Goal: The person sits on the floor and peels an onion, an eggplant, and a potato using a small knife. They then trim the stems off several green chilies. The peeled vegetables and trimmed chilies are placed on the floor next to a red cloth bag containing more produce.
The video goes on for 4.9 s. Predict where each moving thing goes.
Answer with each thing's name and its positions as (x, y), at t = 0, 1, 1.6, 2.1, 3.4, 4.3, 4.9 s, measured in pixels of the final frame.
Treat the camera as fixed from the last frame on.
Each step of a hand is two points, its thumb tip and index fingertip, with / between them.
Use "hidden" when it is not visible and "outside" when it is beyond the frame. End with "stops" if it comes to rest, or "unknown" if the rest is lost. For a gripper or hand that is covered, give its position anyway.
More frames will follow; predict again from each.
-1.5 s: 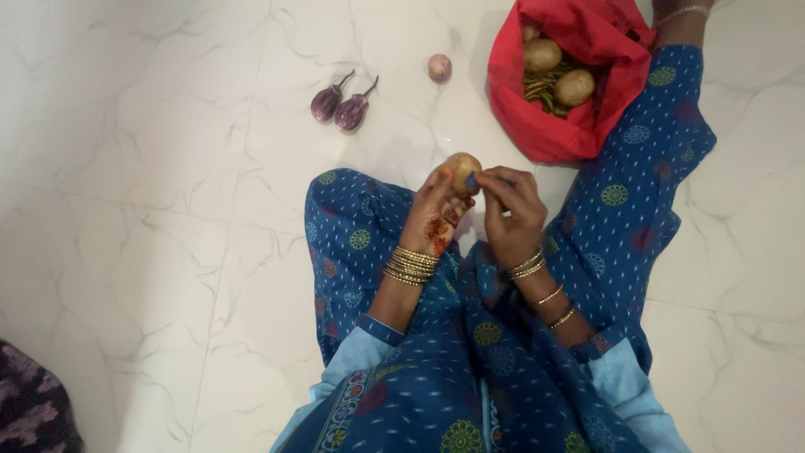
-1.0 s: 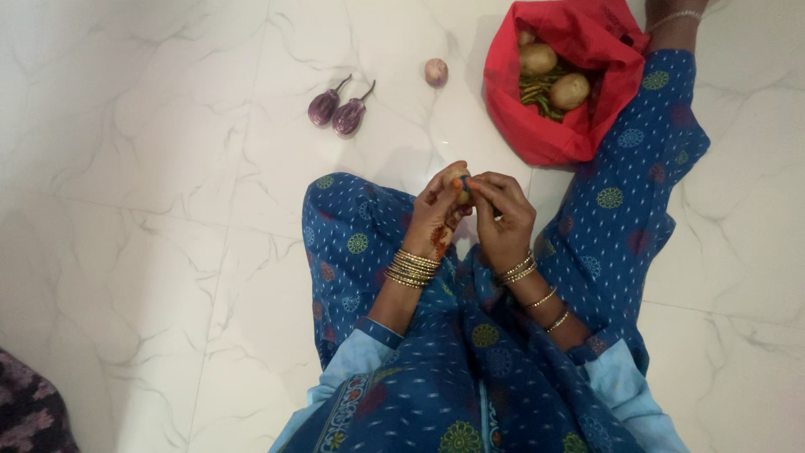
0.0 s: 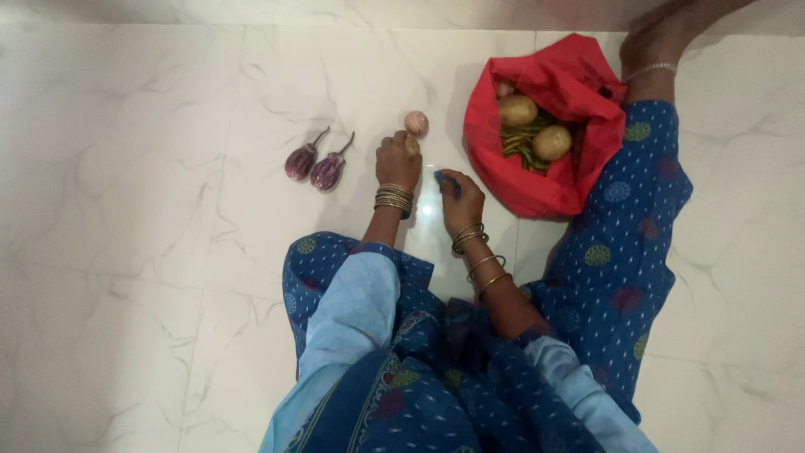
small round potato: (410, 145) (393, 190) stops
small blue knife: (448, 182) (446, 223) (556, 170) (567, 166) (444, 282) (449, 272) (449, 266)
curved green chili: hidden hidden hidden hidden (438, 272) (455, 253) (453, 252)
left hand: (415, 146)/(405, 133) (438, 294)/(428, 280) (519, 189)/(528, 169) (526, 166)/(522, 156) (440, 265)/(441, 261) (453, 271)/(455, 254) (454, 268)/(450, 257)
right hand: (445, 182)/(444, 173) (443, 227)/(443, 217) (551, 171)/(555, 159) (559, 169)/(565, 153) (455, 284)/(449, 272) (461, 271)/(456, 263) (461, 269)/(457, 260)

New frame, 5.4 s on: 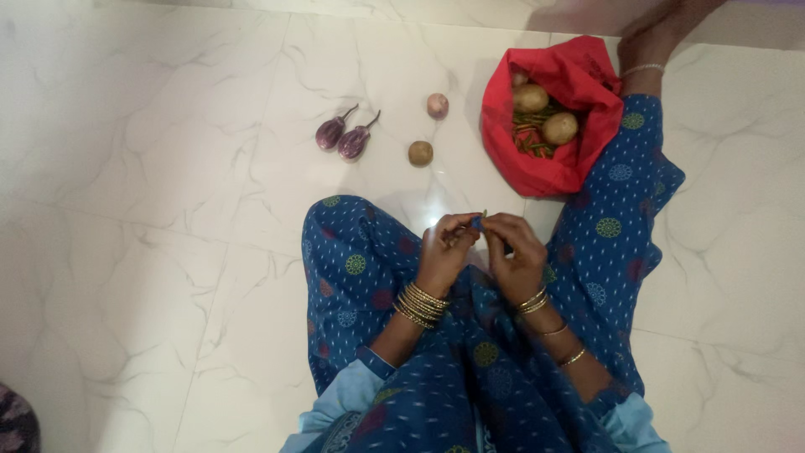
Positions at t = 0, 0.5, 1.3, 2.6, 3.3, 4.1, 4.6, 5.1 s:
small round potato: (420, 154) (420, 154) (420, 154) (420, 154) (420, 154) (420, 154) (426, 142) (404, 127)
small blue knife: (479, 225) (483, 224) (478, 226) (486, 226) (488, 219) (499, 208) (484, 191) (468, 186)
left hand: (476, 231)/(479, 220) (479, 232)/(482, 219) (475, 234)/(477, 215) (477, 235)/(481, 217) (479, 235)/(481, 216) (472, 221)/(470, 218) (439, 161)/(420, 121) (412, 134)/(402, 111)
right hand: (489, 228)/(487, 219) (491, 225)/(489, 217) (488, 228)/(487, 219) (493, 224)/(492, 214) (493, 221)/(494, 212) (492, 207)/(493, 197) (476, 191)/(475, 185) (461, 187)/(458, 181)

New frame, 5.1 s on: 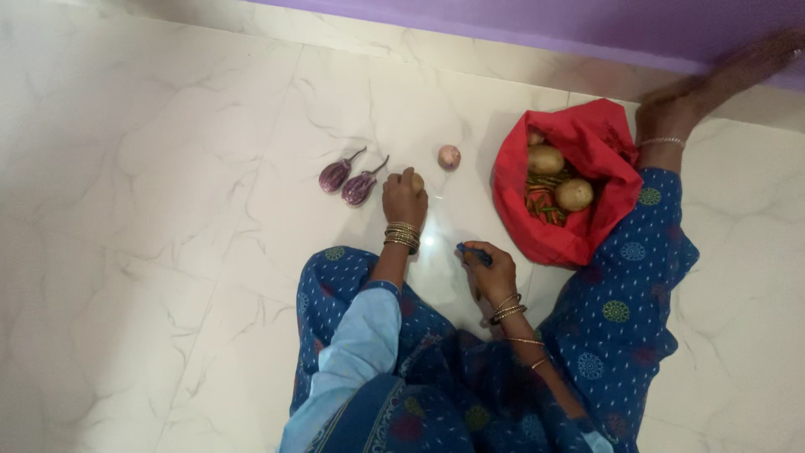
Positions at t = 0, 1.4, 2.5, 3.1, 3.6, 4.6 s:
small round potato: (414, 184) (393, 199) stops
small blue knife: (474, 253) (589, 238) (440, 314) (448, 306) (459, 305) (455, 303)
left hand: (421, 192)/(413, 169) (552, 213)/(554, 210) (438, 305)/(443, 290) (447, 302)/(450, 281) (450, 309)/(451, 289) (448, 302)/(451, 283)
right hand: (467, 254)/(464, 246) (585, 233)/(592, 227) (452, 315)/(445, 305) (457, 308)/(455, 297) (463, 305)/(461, 295) (465, 303)/(460, 295)

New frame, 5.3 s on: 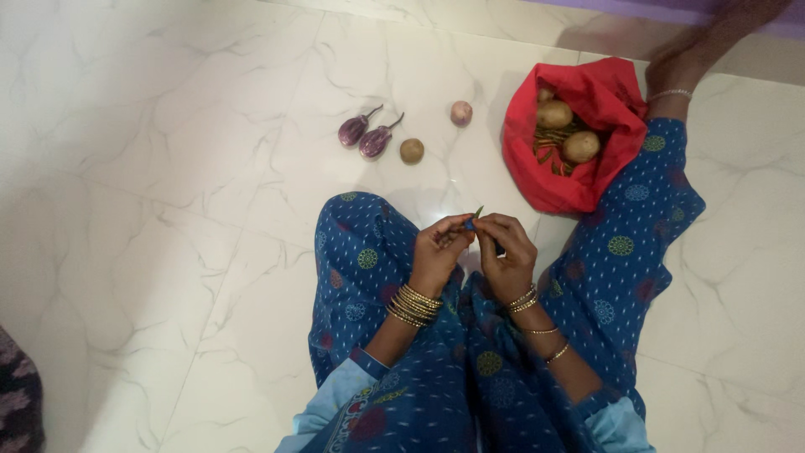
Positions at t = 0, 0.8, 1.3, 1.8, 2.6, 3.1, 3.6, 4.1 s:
small blue knife: (473, 228) (469, 228) (476, 227) (472, 228) (478, 227) (482, 228) (482, 227) (493, 220)
short green chili: (477, 215) (473, 215) (477, 215) (475, 216) (479, 216) (483, 216) (484, 225) (485, 233)
right hand: (480, 228)/(477, 219) (480, 229)/(477, 220) (483, 225)/(480, 216) (481, 228)/(478, 220) (486, 226)/(483, 217) (490, 227)/(485, 218) (491, 227)/(486, 218) (498, 223)/(498, 214)

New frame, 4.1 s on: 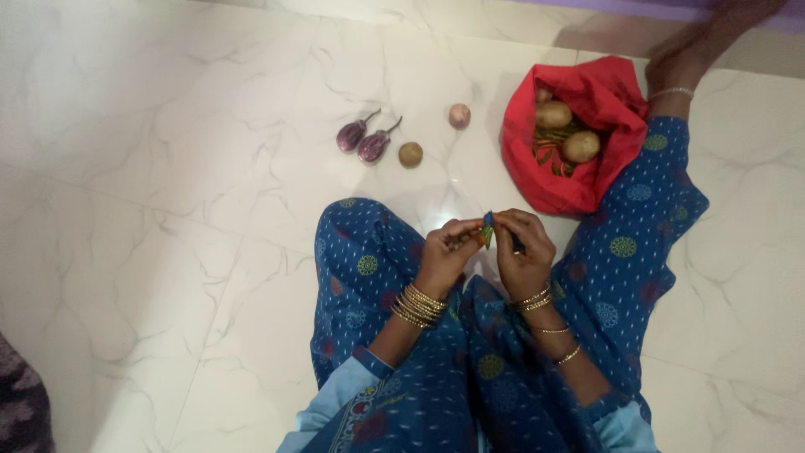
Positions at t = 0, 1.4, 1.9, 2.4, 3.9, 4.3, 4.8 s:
small blue knife: (494, 223) (525, 217) (481, 211) (491, 202) (604, 167) (594, 166) (511, 241)
curved green chili: hidden (455, 205) (459, 186) stops
short green chili: (487, 235) (487, 240) (483, 215) (479, 195) (452, 202) stops
light green chili: hidden hidden hidden hidden hidden (545, 154) (476, 218)
left hand: (480, 241)/(483, 224) (455, 216)/(453, 200) (453, 189)/(458, 184) (446, 186)/(446, 176) (564, 154)/(561, 151) (541, 171)/(541, 160) (479, 245)/(480, 240)
right hand: (499, 226)/(498, 216) (520, 214)/(522, 208) (479, 216)/(480, 201) (480, 205)/(491, 193) (599, 162)/(608, 155) (588, 161)/(598, 153) (509, 237)/(512, 229)

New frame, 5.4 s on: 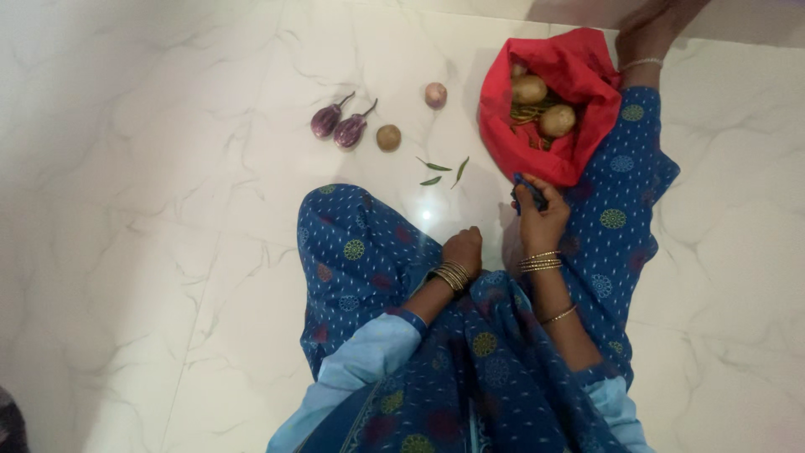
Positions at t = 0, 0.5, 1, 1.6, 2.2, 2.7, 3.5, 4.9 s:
small blue knife: (530, 190) (483, 207) (499, 204) (482, 208) stops
thin green chili: (477, 214) (481, 192) (460, 187) (478, 195) stops
left hand: (474, 249)/(473, 240) (473, 209)/(477, 197) (456, 202)/(458, 191) (466, 216)/(470, 207) (470, 217)/(473, 205) stops
right hand: (519, 189)/(524, 180) (483, 207)/(482, 195) (498, 202)/(497, 193) (486, 205)/(484, 197) stops

